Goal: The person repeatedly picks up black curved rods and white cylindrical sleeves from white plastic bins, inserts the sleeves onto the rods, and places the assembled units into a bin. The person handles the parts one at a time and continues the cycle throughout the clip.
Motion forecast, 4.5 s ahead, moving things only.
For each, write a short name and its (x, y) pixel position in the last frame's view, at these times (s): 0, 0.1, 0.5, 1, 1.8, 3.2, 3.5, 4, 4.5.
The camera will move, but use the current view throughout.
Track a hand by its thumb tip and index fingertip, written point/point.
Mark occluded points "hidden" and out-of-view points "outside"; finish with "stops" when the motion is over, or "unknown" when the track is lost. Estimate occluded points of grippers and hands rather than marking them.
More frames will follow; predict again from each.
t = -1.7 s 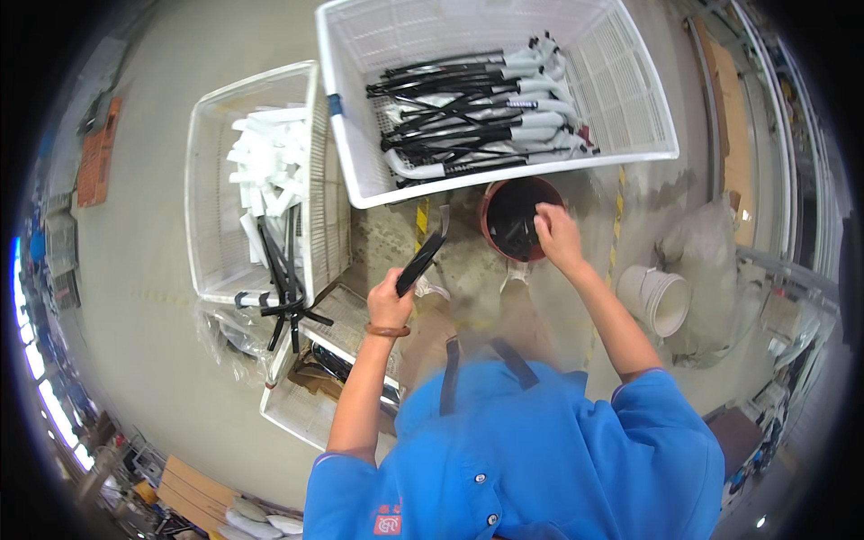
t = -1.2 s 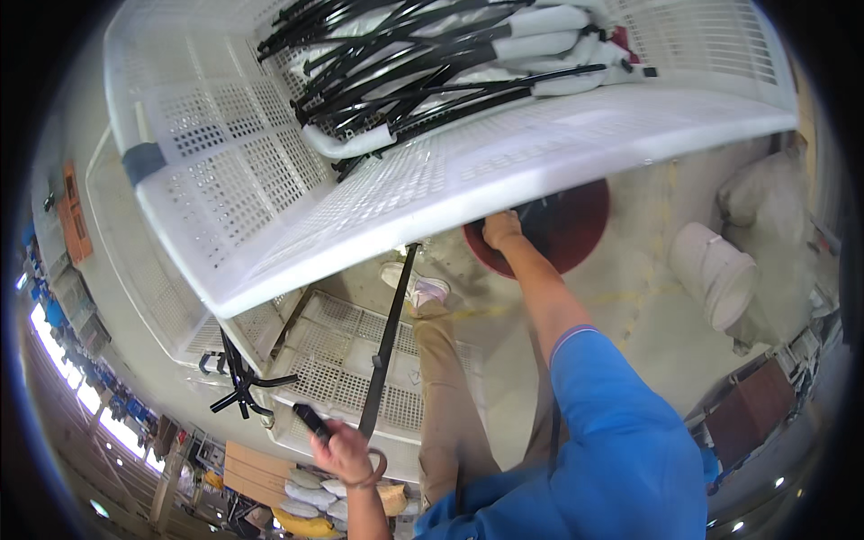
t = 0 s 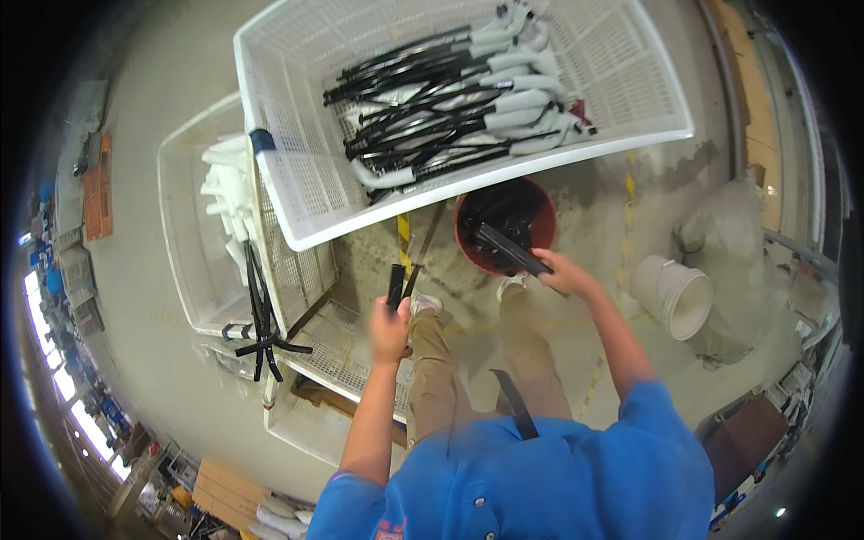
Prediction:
black curved metal rod: (400, 290) (409, 284) (401, 341) (427, 363) (426, 450) (317, 481) (269, 467) (285, 436) (285, 404)
black foam grip tube: (513, 251) (550, 270) (580, 259) (588, 280) (484, 444) (228, 391) (188, 373) (250, 375) (287, 368)
left hand: (405, 300)/(395, 301) (418, 295)/(404, 295) (412, 359)/(397, 339) (446, 399)/(414, 366) (472, 468)/(414, 428) (313, 483)/(322, 478) (253, 453)/(259, 449) (277, 419)/(288, 423) (280, 395)/(296, 402)
right hand: (538, 279)/(532, 252) (583, 308)/(573, 268) (545, 263)/(548, 239) (534, 305)/(524, 279) (487, 476)/(479, 434) (295, 451)/(289, 449) (234, 416)/(233, 414) (220, 279)/(211, 273) (275, 189)/(280, 170)

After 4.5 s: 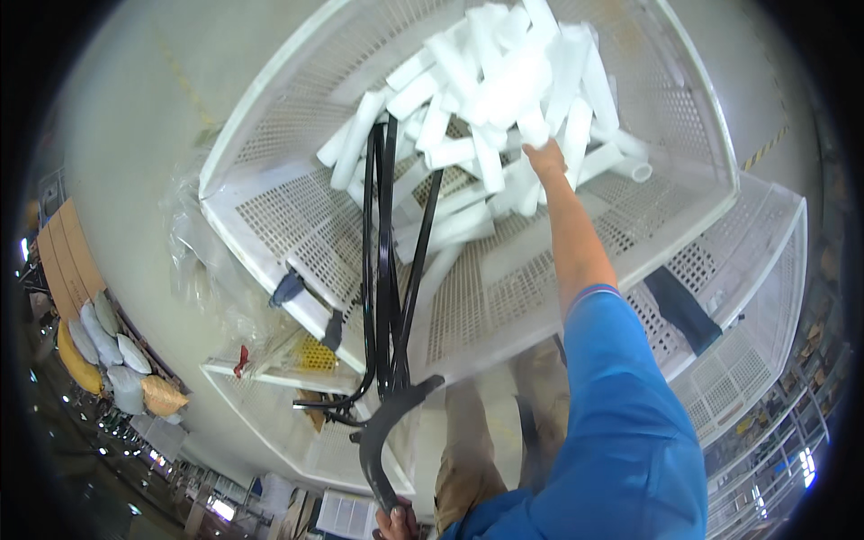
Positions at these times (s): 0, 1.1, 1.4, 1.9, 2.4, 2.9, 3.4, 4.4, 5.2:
black curved metal rod: (391, 506) (380, 539) outside outside outside outside (716, 481) hidden hidden
black foam grip tube: (375, 429) outside outside outside hidden hidden hidden hidden hidden
white foam sleeve: (533, 126) (583, 393) (588, 431) (585, 534) (611, 478) hidden (764, 335) hidden hidden
black curved metal rod: hidden hidden hidden hidden hidden hidden hidden (365, 334) outside
left hand: (399, 504)/(403, 505) outside outside outside outside unknown
right hand: (520, 146)/(545, 136) outside outside unknown

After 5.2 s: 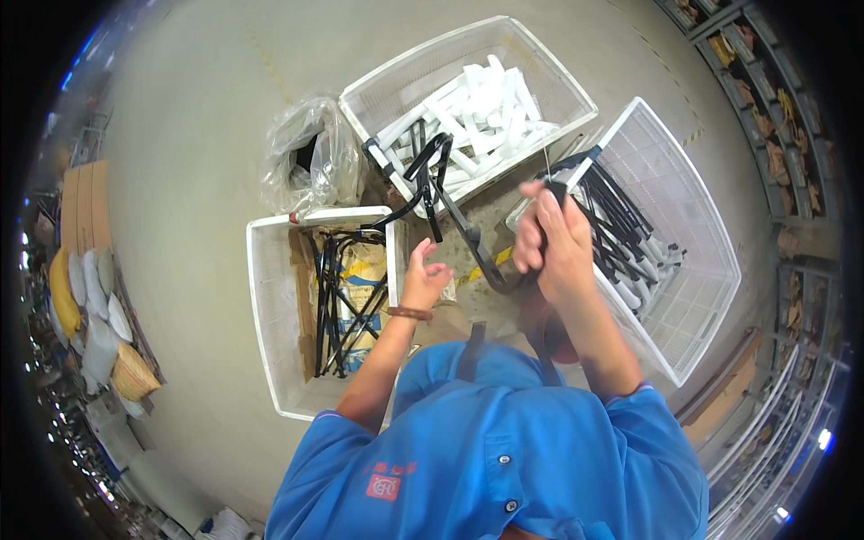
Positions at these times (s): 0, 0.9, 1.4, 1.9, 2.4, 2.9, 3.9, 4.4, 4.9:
black curved metal rod: (497, 277) (590, 329) (520, 307) (527, 307) (616, 348) (634, 406) (618, 424) (638, 429) (582, 432)
black foam grip tube: hidden hidden (529, 330) (560, 352) (641, 387) (661, 422) (615, 432) (712, 420) (606, 412)
left hand: (456, 275)/(432, 236) (580, 344)/(573, 338) (521, 316)/(500, 313) (518, 312)/(511, 309) (611, 354)/(596, 345) (628, 411)/(615, 399) (626, 444)/(620, 420) (613, 454)/(614, 438) (589, 444)/(577, 435)
right hand: (546, 193)/(524, 191) (585, 364)/(585, 361) (542, 327)/(546, 328) (568, 338)/(571, 337) (636, 399)/(645, 388) (652, 426)/(665, 416) (607, 439)/(616, 419) (698, 449)/(707, 432) (625, 404)/(621, 397)

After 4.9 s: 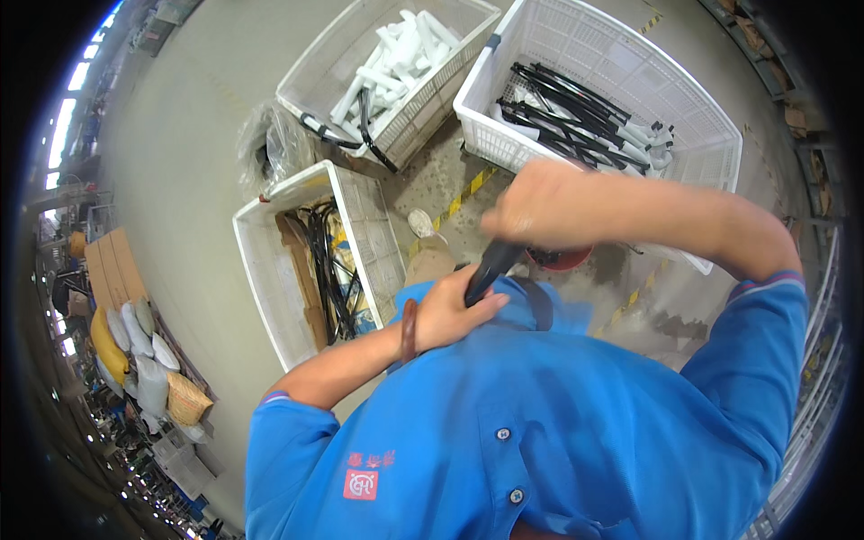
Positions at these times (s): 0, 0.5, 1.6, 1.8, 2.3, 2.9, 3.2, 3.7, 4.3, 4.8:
black curved metal rod: (479, 283) (345, 231) (324, 235) (324, 255) (286, 189) (271, 162) (287, 168) (263, 161) (320, 157) (308, 167)
black foam grip tube: (506, 250) (324, 77) (320, 210) (319, 237) (284, 154) (280, 88) (291, 87) (243, 81) (296, 83) (275, 133)
white foam sleeve: hidden hidden (394, 118) (400, 130) (374, 71) (411, 29) (378, 38) (324, 23) (358, 41) (329, 59)
left hand: (502, 303)/(487, 296) (327, 190)/(327, 187) (311, 222)/(330, 232) (315, 238)/(333, 251) (282, 176)/(294, 184) (276, 145)/(281, 151) (288, 149)/(290, 154) (268, 134)/(267, 144) (312, 131)/(305, 140) (294, 138)/(290, 147)
right hand: (532, 234)/(520, 224) (314, 142)/(306, 138) (414, 105)/(412, 105) (413, 125)/(414, 121) (390, 75)/(390, 79) (392, 26)/(392, 24) (366, 31)/(359, 35) (263, 49)/(270, 37) (341, 28)/(328, 16) (319, 27)/(285, 15)

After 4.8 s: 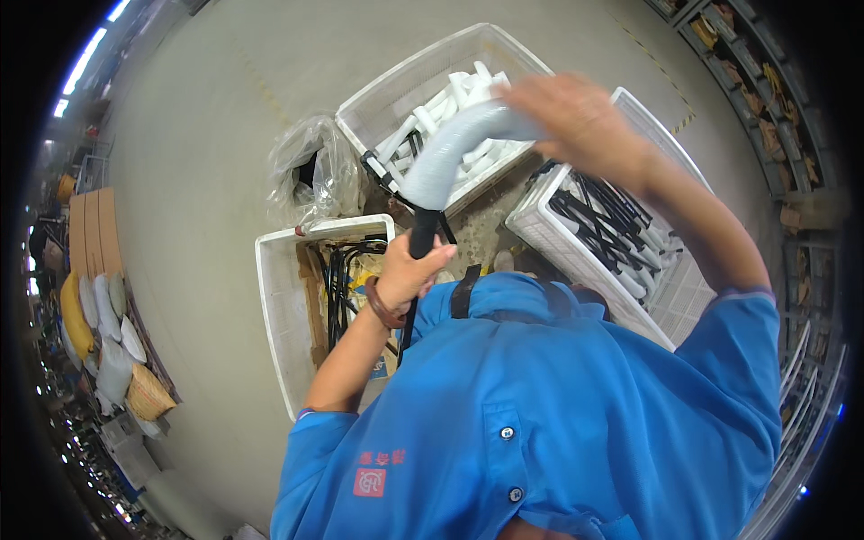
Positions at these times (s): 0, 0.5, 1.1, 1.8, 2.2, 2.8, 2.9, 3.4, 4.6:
black curved metal rod: (419, 254) (426, 309) (522, 107) (614, 257) stops
white foam sleeve: (462, 131) (493, 181) outside (574, 218) stops
black curved metal rod: (504, 170) (504, 170) (504, 170) (504, 170) (504, 170) (507, 176) (506, 175) (549, 102) (556, 290)
left hand: (458, 250)/(440, 251) (484, 273)/(470, 254) (627, 47)/(609, 18) (419, 264)/(417, 263) (472, 203)/(464, 188) (484, 206)/(477, 191) (484, 207)/(477, 192) (480, 192)/(470, 182) (551, 279)/(536, 285)
right hand: (534, 138)/(505, 96) (535, 163)/(506, 143) (523, 135)/(523, 118) (630, 252)/(635, 238) (492, 158)/(488, 155) (488, 190)/(493, 182) (488, 189)/(495, 183) (504, 141)/(511, 135) (558, 348)/(558, 347)

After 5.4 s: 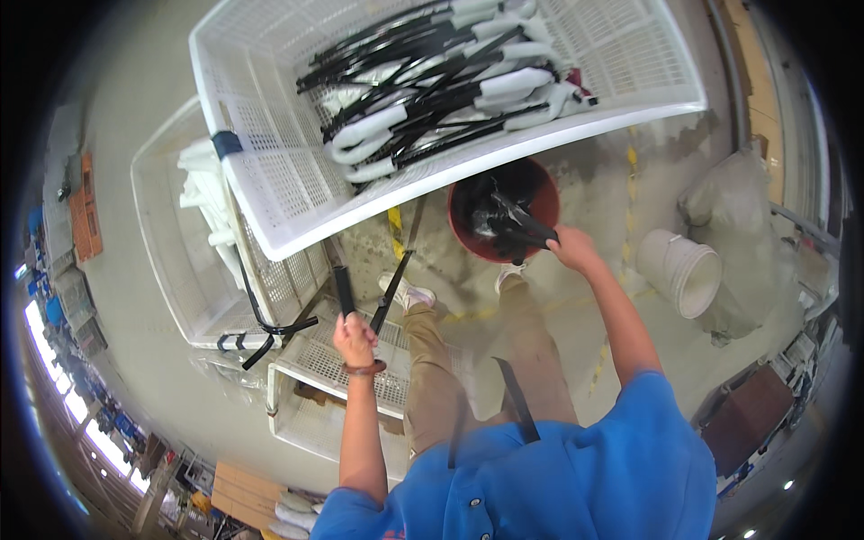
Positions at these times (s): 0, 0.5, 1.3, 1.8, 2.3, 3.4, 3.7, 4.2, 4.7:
black curved metal rod: (374, 324) (370, 343) (416, 477) (484, 501) (339, 531) (341, 495) (281, 493) (251, 463) (222, 401)
black foam grip tube: (529, 224) (610, 334) (621, 452) (543, 502) outside (283, 464) (195, 440) (178, 421) (186, 379)
left hand: (348, 312)/(358, 323) (368, 364)/(363, 369) (442, 538)/(411, 515) outside/(460, 519) outside (343, 508)/(339, 489) (259, 502)/(262, 491) (230, 477)/(241, 470) (210, 400)/(219, 397)
right hand: (549, 242)/(556, 235) (582, 343)/(587, 291) (517, 474)/(513, 478) (546, 519)/(543, 486) outside (324, 494)/(316, 485) (186, 432)/(179, 434) (175, 421)/(167, 412) (176, 371)/(176, 361)

